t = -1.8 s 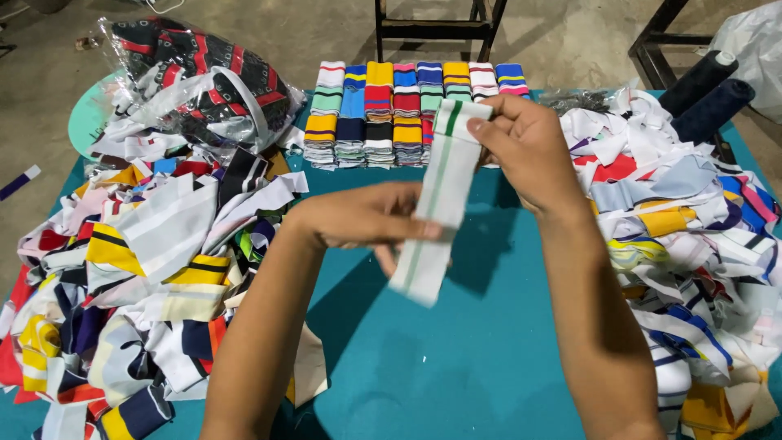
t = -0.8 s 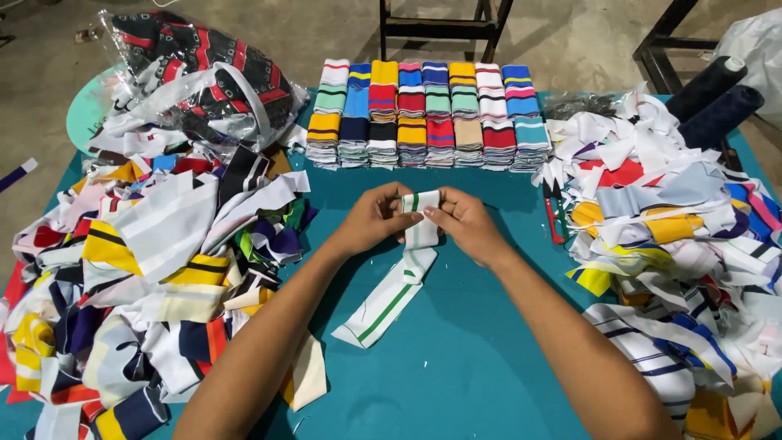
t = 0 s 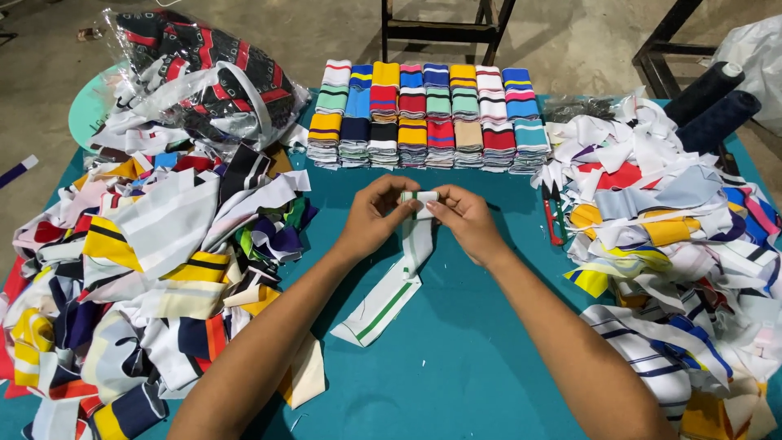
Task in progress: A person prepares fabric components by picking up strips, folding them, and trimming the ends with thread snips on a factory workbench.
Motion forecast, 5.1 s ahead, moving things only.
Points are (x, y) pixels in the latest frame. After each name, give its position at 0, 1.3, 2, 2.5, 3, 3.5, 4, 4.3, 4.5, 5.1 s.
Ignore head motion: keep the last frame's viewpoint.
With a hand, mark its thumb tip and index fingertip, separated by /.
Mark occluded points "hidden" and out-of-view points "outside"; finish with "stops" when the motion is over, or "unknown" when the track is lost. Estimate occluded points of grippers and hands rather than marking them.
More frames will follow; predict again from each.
white fabric strip with green stripe: (411, 259) (406, 263) (402, 263) (405, 266) (452, 232) (435, 243) (430, 236) (426, 243) stops
left hand: (417, 200)/(422, 185) (408, 204)/(420, 203) (418, 201)/(418, 187) (415, 198)/(428, 195) (445, 262)/(461, 246) (419, 206)/(422, 199) (417, 186)/(426, 185) (416, 205)/(419, 199) (411, 202)/(419, 195) (413, 199)/(415, 183)
right hand: (428, 203)/(422, 200) (432, 206)/(423, 197) (428, 203)/(423, 200) (430, 201)/(422, 202) (491, 163)/(488, 158) (432, 200)/(428, 196) (438, 187)/(428, 180) (425, 198)/(421, 194) (426, 204)/(423, 196) (429, 198)/(421, 194)

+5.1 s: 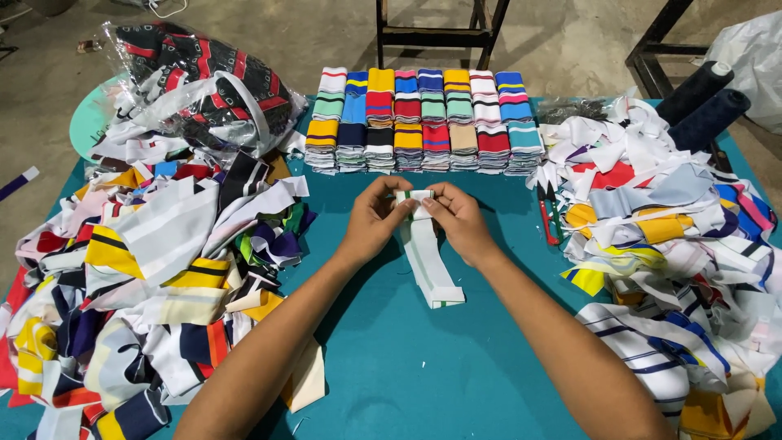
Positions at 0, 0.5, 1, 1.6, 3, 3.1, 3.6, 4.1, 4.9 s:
white fabric strip with green stripe: (423, 248) (425, 257) (421, 240) (422, 240) (421, 224) (422, 223) (421, 219) (416, 217) (416, 211)
left hand: (409, 202)/(411, 186) (416, 201)/(425, 201) (417, 208)/(417, 202) (401, 203)/(416, 199) (401, 207)/(418, 193) (400, 215)/(414, 184) (417, 209)/(419, 210) (409, 205)/(414, 198) (406, 211)/(413, 196)

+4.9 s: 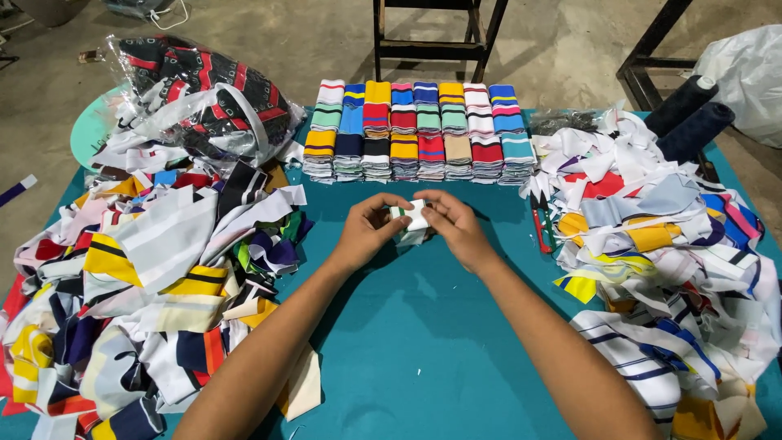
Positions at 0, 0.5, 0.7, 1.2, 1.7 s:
right hand: (421, 210)/(410, 198) (416, 217)/(410, 209) (419, 214)/(415, 206) (424, 211)/(419, 203) (415, 224)/(411, 215)

